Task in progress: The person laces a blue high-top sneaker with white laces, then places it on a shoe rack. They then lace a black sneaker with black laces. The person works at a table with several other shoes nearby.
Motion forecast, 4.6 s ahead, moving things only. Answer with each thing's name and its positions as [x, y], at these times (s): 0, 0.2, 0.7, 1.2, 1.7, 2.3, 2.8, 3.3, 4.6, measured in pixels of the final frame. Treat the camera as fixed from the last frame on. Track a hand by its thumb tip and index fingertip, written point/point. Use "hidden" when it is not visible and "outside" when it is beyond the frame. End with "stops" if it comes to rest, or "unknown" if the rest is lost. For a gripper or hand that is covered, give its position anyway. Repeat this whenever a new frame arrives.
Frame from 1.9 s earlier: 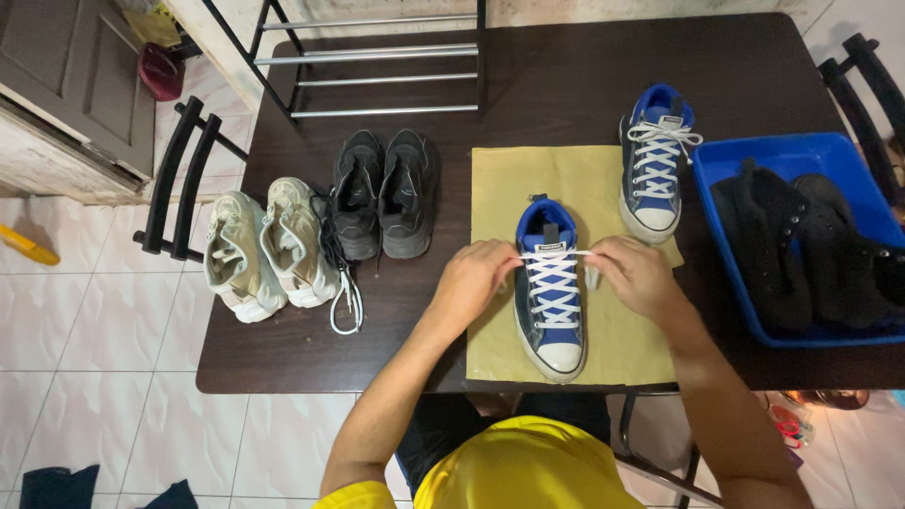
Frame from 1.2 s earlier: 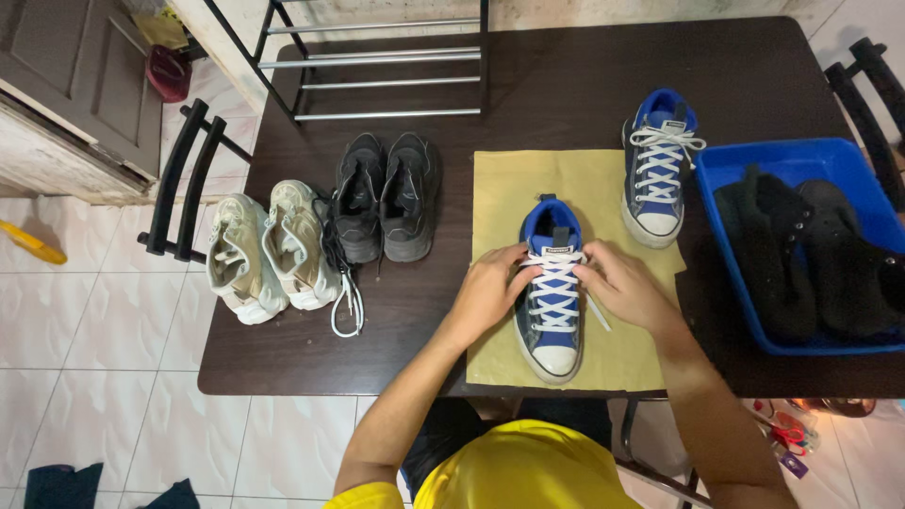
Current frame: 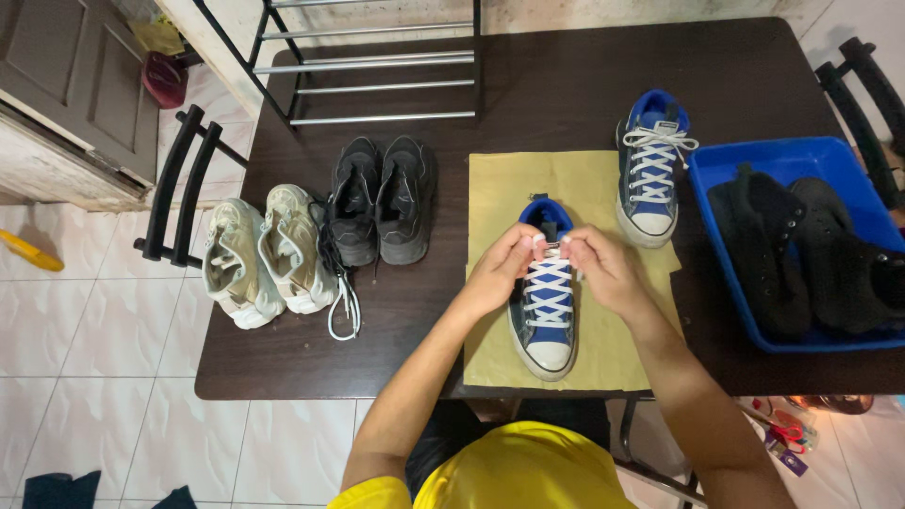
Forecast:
left hand: [527, 238]/[541, 248] [537, 245]/[548, 246] [555, 257]/[553, 246] [551, 254]/[542, 250] [544, 262]/[549, 248] [542, 249]/[542, 249] [507, 259]/[507, 259] [502, 255]/[496, 234] [521, 261]/[518, 258]
right hand: [575, 245]/[566, 248] [574, 250]/[564, 245] [565, 259]/[569, 247] [568, 253]/[566, 248] [557, 249]/[555, 250] [557, 263]/[556, 252] [590, 261]/[597, 256] [604, 266]/[605, 244] [573, 271]/[580, 267]

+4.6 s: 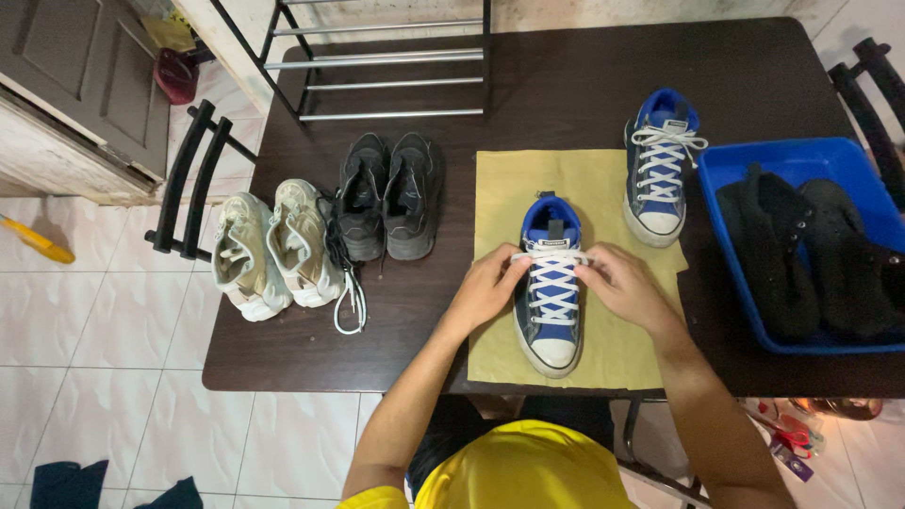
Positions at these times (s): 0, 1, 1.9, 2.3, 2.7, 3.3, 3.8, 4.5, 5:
blue high-top sneaker: [550, 290] [551, 273] [543, 264] [543, 264] [543, 264] [543, 264] [543, 264] [528, 272] [527, 273]
blue high-top sneaker: [659, 168] [659, 168] [659, 168] [655, 161] [650, 215] [604, 275] [601, 275] stops
left hand: [527, 259]/[524, 257] [563, 284]/[523, 221] [607, 189]/[598, 153] [662, 128]/[639, 122] [651, 220]/[612, 193] [611, 295]/[582, 255] [477, 211]/[482, 205] [533, 197]/[529, 184] [489, 213]/[496, 205]
right hand: [578, 270]/[585, 266] [563, 270]/[557, 245] [683, 148]/[700, 123] [670, 132]/[666, 120] [672, 202]/[672, 176] [628, 264]/[634, 230] [620, 194]/[596, 170] [591, 196]/[574, 199] [583, 209]/[537, 190]

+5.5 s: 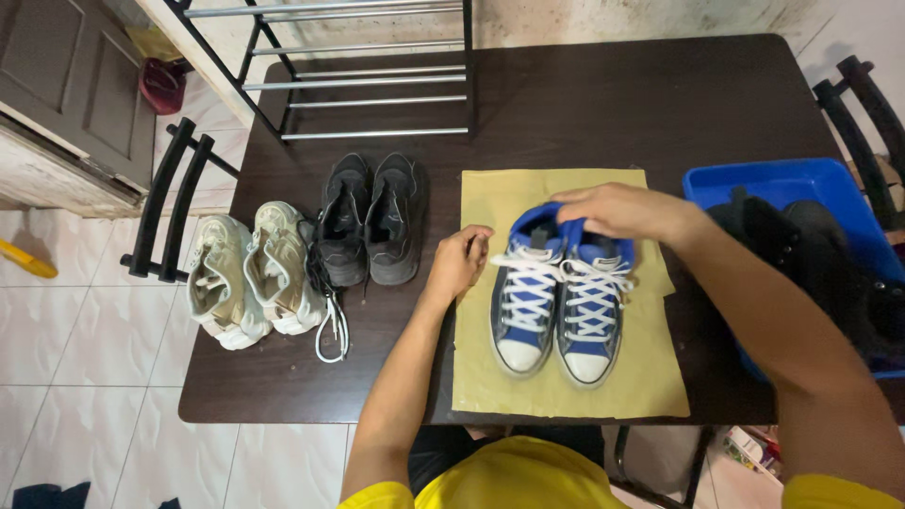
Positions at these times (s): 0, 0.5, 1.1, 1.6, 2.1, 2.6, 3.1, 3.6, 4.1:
blue high-top sneaker: [527, 291] [618, 192] [598, 255] [585, 299] [574, 289] [467, 210] [418, 102] outside outside
blue high-top sneaker: [593, 301] [606, 261] [530, 277] [523, 298] [508, 299] [374, 223] [326, 97] outside outside
left hand: [481, 236]/[489, 234] [471, 234]/[475, 228] [582, 376]/[514, 291] [555, 387]/[516, 321] [541, 388]/[505, 353] [427, 326]/[367, 282] [365, 197]/[310, 153] [344, 72]/[284, 19] [344, 29]/outside
right hand: [582, 226]/[559, 223] [671, 227]/[690, 217] [575, 338]/[594, 339] [580, 382]/[611, 341] [567, 376]/[601, 350] [468, 314]/[500, 278] [404, 201]/[432, 168] [390, 84]/[421, 49] [379, 17]/outside

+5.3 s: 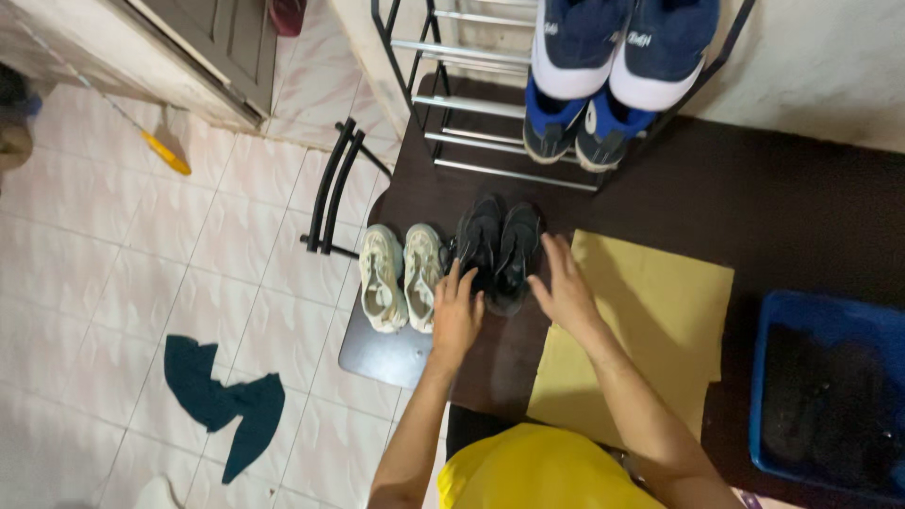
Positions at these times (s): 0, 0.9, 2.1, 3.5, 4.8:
black sneaker: [477, 247] [517, 260] [627, 320] [627, 320] [629, 329]
black sneaker: [516, 257] [558, 268] [666, 338] [683, 325] [669, 341]
black shoelace: hidden [468, 275] [528, 288] stops
black shoelace: hidden [460, 283] [503, 283] stops
left hand: [480, 294]/[472, 269] [525, 320]/[519, 309] [500, 305]/[495, 301] [584, 362]/[590, 332] [581, 293]/[586, 287]
right hand: [528, 277]/[548, 232] [547, 325]/[553, 317] [656, 399]/[664, 374] [637, 387]/[633, 353] [669, 333]/[636, 323]

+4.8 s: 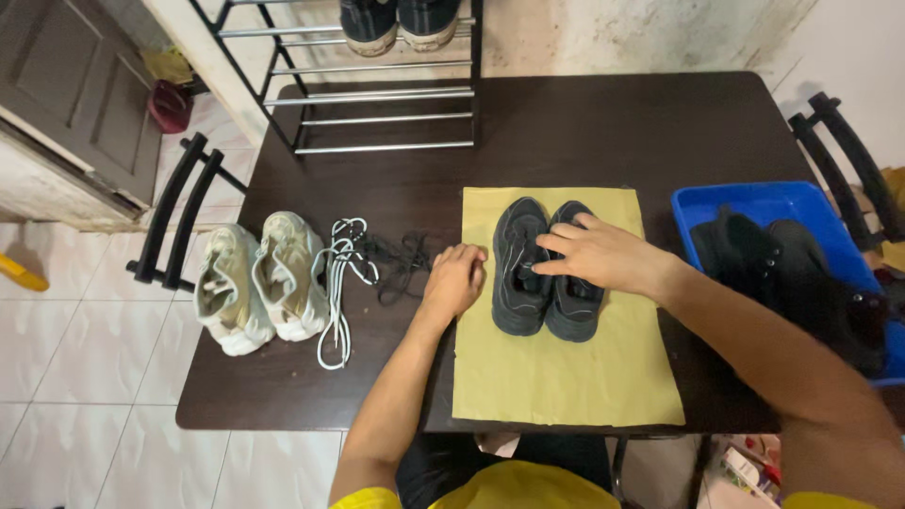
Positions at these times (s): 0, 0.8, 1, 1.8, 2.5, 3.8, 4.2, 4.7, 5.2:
black sneaker: [520, 266] [623, 280] [601, 294] [566, 297] stops
black sneaker: [574, 273] [554, 278] [535, 289] [511, 296] stops
black shoelace: [406, 262] [406, 262] [406, 262] [406, 262] [388, 276] [528, 215] [468, 317] [536, 273] [644, 287]
left hand: [479, 267]/[481, 258] [467, 265]/[472, 244] [467, 268]/[472, 247] [483, 302]/[480, 290] [390, 308]/[392, 295] [344, 214]/[348, 222] [468, 250]/[470, 242] [517, 233]/[525, 222] [531, 275]/[532, 266]
right hand: [573, 267]/[536, 269] [570, 249]/[570, 219] [561, 256]/[568, 229] [588, 251]/[596, 241] [508, 325]/[503, 312] unknown

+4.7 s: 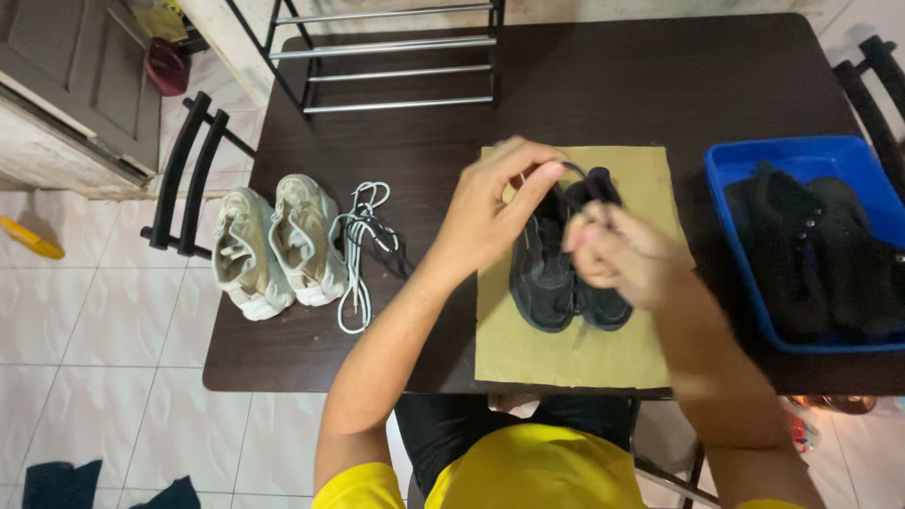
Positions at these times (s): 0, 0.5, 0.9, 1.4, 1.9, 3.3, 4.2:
black shoelace: [591, 198] [679, 240] [633, 268] stops
black shoelace: [389, 247] [389, 247] [389, 247] [369, 263] [392, 261] [463, 243] [457, 254]
left hand: [559, 173]/[566, 164] [561, 230]/[561, 222] [442, 258]/[446, 246] [436, 282]/[439, 275] [368, 233]/[371, 213] [470, 255]/[480, 249] [551, 261]/[540, 215]
right hand: [591, 223]/[573, 229] [665, 204]/[662, 213] [653, 211]/[653, 201] [478, 302]/[470, 276] [422, 241]/[417, 253] [489, 341]/[478, 321] [608, 234]/[614, 222]

